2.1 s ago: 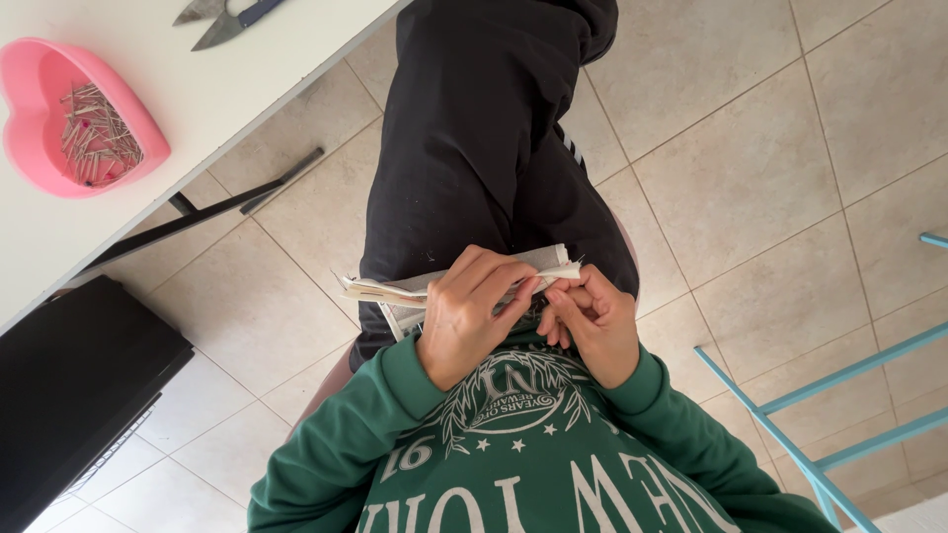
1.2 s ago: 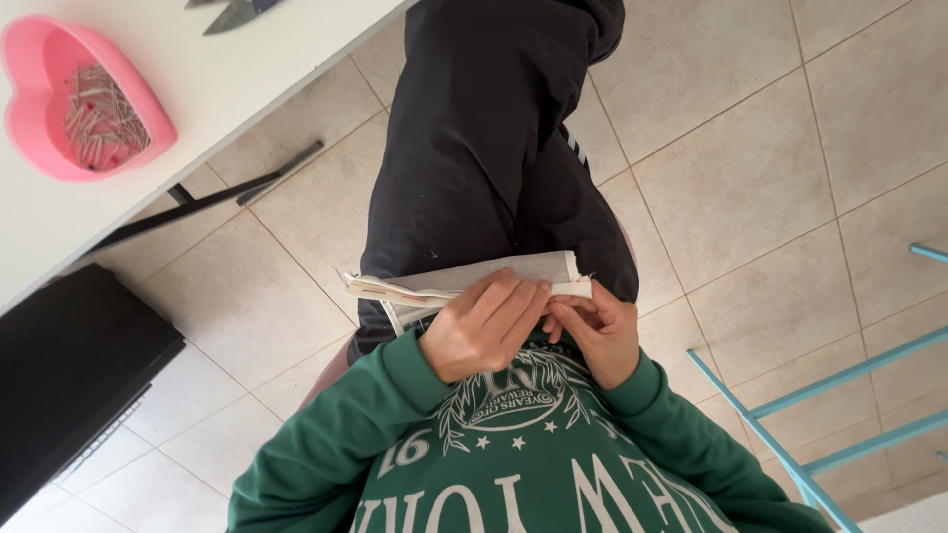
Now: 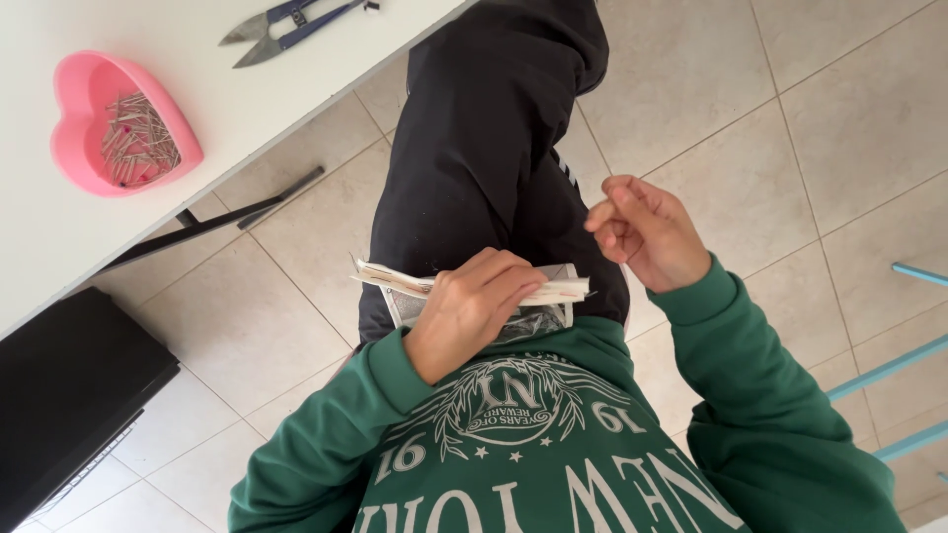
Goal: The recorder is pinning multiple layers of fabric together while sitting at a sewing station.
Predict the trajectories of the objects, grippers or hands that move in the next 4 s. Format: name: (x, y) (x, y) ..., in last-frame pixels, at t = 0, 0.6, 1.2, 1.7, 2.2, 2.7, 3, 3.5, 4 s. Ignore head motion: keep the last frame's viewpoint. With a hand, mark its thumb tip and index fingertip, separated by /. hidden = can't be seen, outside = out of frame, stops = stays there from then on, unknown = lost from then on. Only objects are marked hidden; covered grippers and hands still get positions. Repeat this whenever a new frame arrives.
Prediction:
white-trimmed mesh and clear zipper pouch: (459, 296) (491, 299) (501, 298) (503, 299) (501, 300) (501, 296) (503, 301) stops
left hand: (535, 281)/(542, 281) (537, 254)/(542, 246) (563, 229)/(577, 225) (562, 228)/(574, 209) (546, 227)/(550, 221) (535, 228)/(556, 228) (538, 235)/(551, 230) (544, 238)/(545, 218) (556, 232)/(553, 235)
right hand: (618, 191)/(604, 194) (583, 243)/(583, 220) (571, 248)/(570, 239) (565, 250)/(570, 242) (567, 246)/(570, 240) (761, 432)/(749, 449) unknown

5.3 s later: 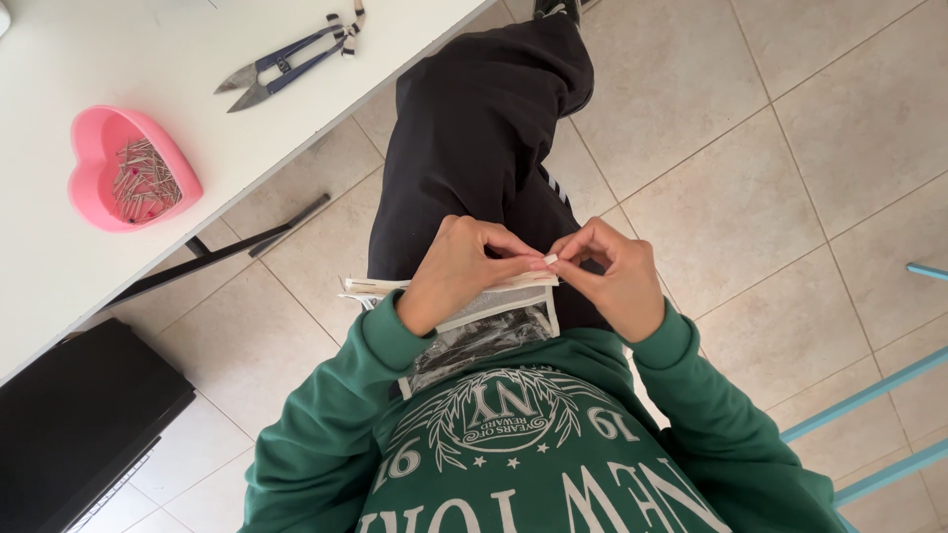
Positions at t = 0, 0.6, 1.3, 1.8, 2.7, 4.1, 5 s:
white-trimmed mesh and clear zipper pouch: (477, 315) (488, 317) (468, 310) (450, 320) (452, 324) (435, 322) (435, 317)
left hand: (541, 260)/(543, 254) (539, 255)/(543, 253) (533, 256)/(535, 258) (529, 355)/(533, 347) (529, 361)/(534, 353) (537, 327)/(540, 326) (542, 306)/(543, 310)
right hand: (548, 266)/(559, 258) (546, 253)/(556, 238) (581, 226)/(578, 213) (547, 269)/(527, 260) (541, 278)/(543, 261) (553, 304)/(546, 314) (557, 290)/(551, 296)

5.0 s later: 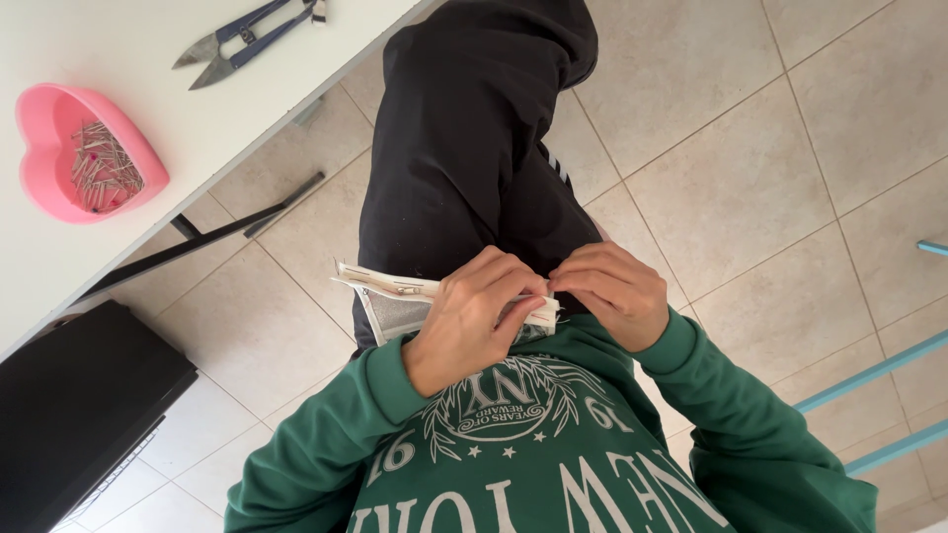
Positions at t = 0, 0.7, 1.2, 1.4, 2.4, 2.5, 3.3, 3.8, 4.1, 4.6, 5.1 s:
white-trimmed mesh and clear zipper pouch: (430, 305) (427, 306) (425, 305) (424, 305) (422, 306) (422, 306) (415, 311) (425, 306) (429, 301) (492, 292) (498, 280)
left hand: (541, 294)/(543, 298) (539, 287)/(540, 288) (537, 283)/(537, 287) (539, 284)/(538, 286) (535, 286)/(534, 289) (535, 283)/(532, 286) (528, 269)/(522, 271) (536, 268)/(548, 263) (545, 267)/(550, 263) (544, 260)/(547, 254) (542, 251)/(543, 250)
right hand: (558, 276)/(552, 283) (556, 270)/(555, 276) (554, 267)/(552, 271) (550, 270)/(551, 275) (549, 264)/(550, 269) (547, 269)/(545, 274) (530, 331)/(533, 334) (558, 308)/(560, 307) (553, 316)/(554, 313) (561, 284)/(564, 277) (537, 290)/(538, 289)

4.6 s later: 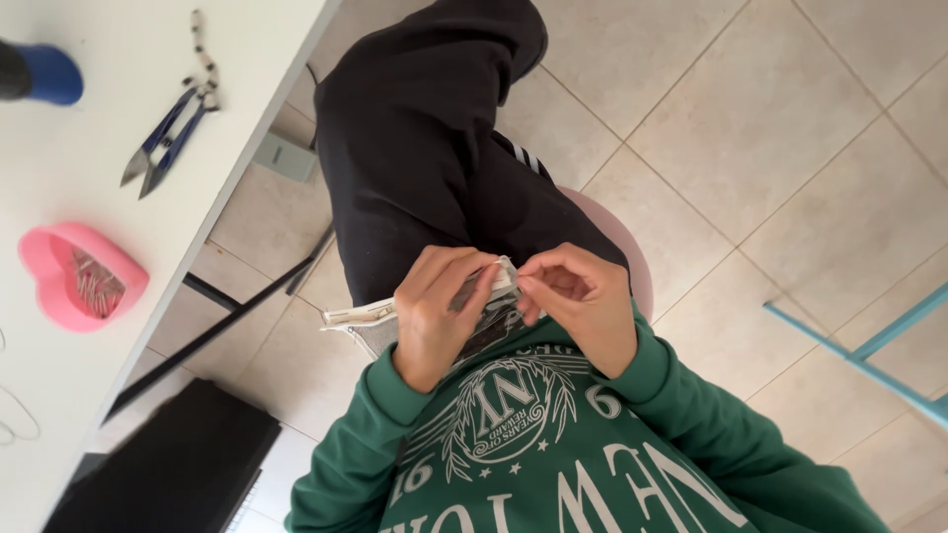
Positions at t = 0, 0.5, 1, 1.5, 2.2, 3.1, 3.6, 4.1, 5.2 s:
right hand: (521, 282)/(522, 274) (500, 293)/(502, 292) (508, 286)/(508, 288) (502, 283)/(504, 285) (511, 280)/(517, 277) (499, 286)/(511, 290) (502, 282)/(515, 282) stops

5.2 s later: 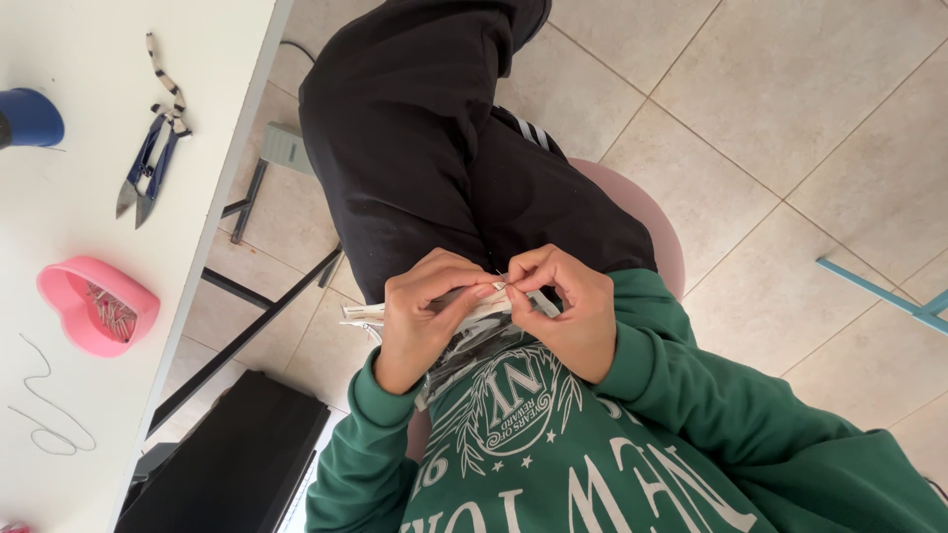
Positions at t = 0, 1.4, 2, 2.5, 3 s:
white-trimmed mesh and clear zipper pouch: (467, 324) (467, 319) (465, 315) (457, 307) (455, 306)
right hand: (508, 287)/(520, 291) (509, 288)/(522, 287) (508, 304)/(513, 305) (504, 315)/(509, 310) (505, 308)/(506, 304)

